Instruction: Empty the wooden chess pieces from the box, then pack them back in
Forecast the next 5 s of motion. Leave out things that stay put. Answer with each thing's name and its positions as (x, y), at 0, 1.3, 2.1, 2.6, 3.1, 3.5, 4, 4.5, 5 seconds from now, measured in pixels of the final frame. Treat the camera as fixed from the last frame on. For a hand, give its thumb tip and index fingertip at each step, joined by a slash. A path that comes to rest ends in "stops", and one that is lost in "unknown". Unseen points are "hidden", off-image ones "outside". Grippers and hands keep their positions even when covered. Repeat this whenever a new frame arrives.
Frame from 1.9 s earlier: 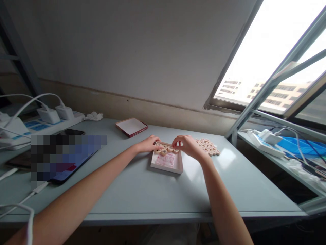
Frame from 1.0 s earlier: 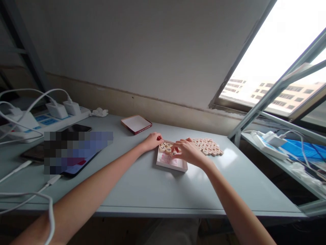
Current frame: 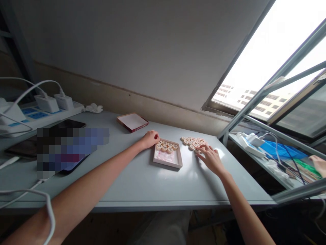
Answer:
round wooden chess piece, black character: (197, 152) (176, 151) stops
round wooden chess piece, black character: hidden hidden hidden hidden (192, 155) (162, 150) (160, 150) stops
round wooden chess piece, black character: hidden hidden hidden hidden hidden hidden hidden (188, 145) (172, 148)
left hand: (159, 139)/(159, 140) (162, 146)/(161, 140) (163, 148)/(161, 141) (163, 145)/(162, 140) (160, 138)/(160, 140) stops
right hand: (198, 153)/(196, 149) (177, 151)/(178, 152) (171, 162)/(168, 163) (191, 150)/(189, 147) (192, 154)/(192, 153) (161, 154)/(161, 151) (161, 153)/(163, 154) (189, 145)/(186, 142) (173, 152)/(173, 147)

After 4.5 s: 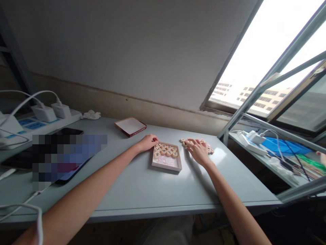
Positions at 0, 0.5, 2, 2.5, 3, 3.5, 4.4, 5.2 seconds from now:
round wooden chess piece, black character: (187, 146) (170, 151) (163, 156) stops
round wooden chess piece, black character: hidden hidden (180, 149) (170, 158) stops
round wooden chess piece, black character: hidden hidden hidden hidden (193, 149) (178, 158) (175, 159) (175, 159)
round wooden chess piece, black character: hidden hidden hidden hidden hidden hidden (195, 151) (158, 154)
right hand: (188, 146)/(185, 143) (171, 154)/(171, 150) (179, 150)/(179, 147) (169, 158)/(171, 159) (192, 147)/(189, 144) (177, 160)/(178, 156) (195, 148)/(192, 145) (159, 158)/(157, 155)

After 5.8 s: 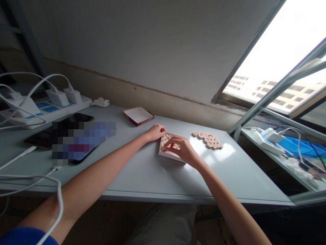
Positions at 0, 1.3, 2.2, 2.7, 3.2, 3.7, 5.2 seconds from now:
round wooden chess piece, black character: hidden (196, 138) (170, 151) stops
round wooden chess piece, black character: hidden hidden hidden hidden (201, 142) (185, 150) (178, 155)
left hand: (165, 132)/(166, 134) (165, 132)/(166, 134) (164, 132)/(166, 134) (165, 132)/(166, 134) (167, 131)/(163, 132) (167, 133)/(160, 137) (176, 136)/(173, 134)
right hand: (166, 148)/(165, 148) (195, 135)/(192, 131) (173, 154)/(169, 150) (175, 152)/(176, 151) (202, 140)/(199, 137) (185, 154)/(184, 149) (196, 143)/(196, 143)

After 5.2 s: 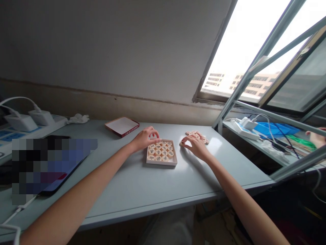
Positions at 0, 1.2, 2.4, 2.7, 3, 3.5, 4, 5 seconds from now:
round wooden chess piece, black character: (182, 144) (172, 159) stops
round wooden chess piece, red character: hidden hidden (199, 144) (200, 146) (201, 146) (155, 141) (154, 144) (154, 144)
round wooden chess piece, red character: hidden hidden hidden hidden hidden hidden (186, 136) (168, 137)
left hand: (161, 141)/(158, 139) (155, 160)/(161, 143) (155, 137)/(153, 141) (155, 137)/(152, 142) (155, 138)/(150, 144) (154, 136)/(150, 143) (156, 140)/(153, 143) (157, 140)/(153, 143)
right hand: (183, 144)/(183, 143) (173, 159)/(172, 160) (198, 144)/(196, 144) (200, 147)/(196, 144) (201, 148)/(199, 146) (154, 145)/(151, 140) (185, 135)/(184, 134) (171, 138)/(166, 136)

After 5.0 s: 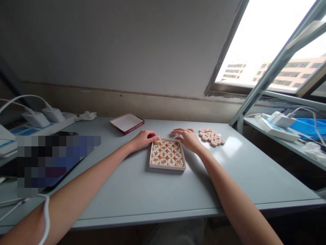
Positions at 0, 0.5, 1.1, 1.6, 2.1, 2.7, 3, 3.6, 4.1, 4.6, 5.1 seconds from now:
round wooden chess piece, red character: (174, 135) (165, 140) stops
round wooden chess piece, red character: hidden hidden hidden (196, 136) (182, 133) (171, 142) stops
round wooden chess piece, red character: hidden hidden hidden hidden hidden hidden (201, 139) (178, 141) stops
right hand: (178, 136)/(173, 134) (166, 142)/(161, 135) (174, 134)/(170, 131) (197, 135)/(197, 135) (183, 135)/(183, 134) (173, 144)/(171, 138) (200, 137)/(198, 134) (179, 143)/(176, 140) (178, 143)/(175, 141) (178, 143)/(176, 141) (180, 143)/(178, 137)

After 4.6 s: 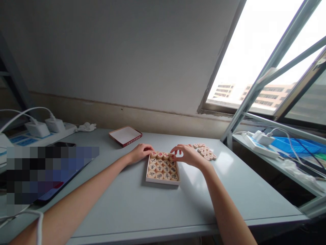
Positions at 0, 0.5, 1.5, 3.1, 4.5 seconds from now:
open white chess box: (162, 169) (162, 169) (163, 169) (170, 158) (169, 158)
left hand: (153, 151)/(154, 154) (153, 151)/(154, 155) (154, 151)/(155, 152) (159, 160)/(161, 145) unknown
right hand: (174, 157)/(172, 155) (175, 157)/(174, 151) (175, 159)/(183, 165) (173, 147)/(172, 144) (164, 152)/(164, 151)

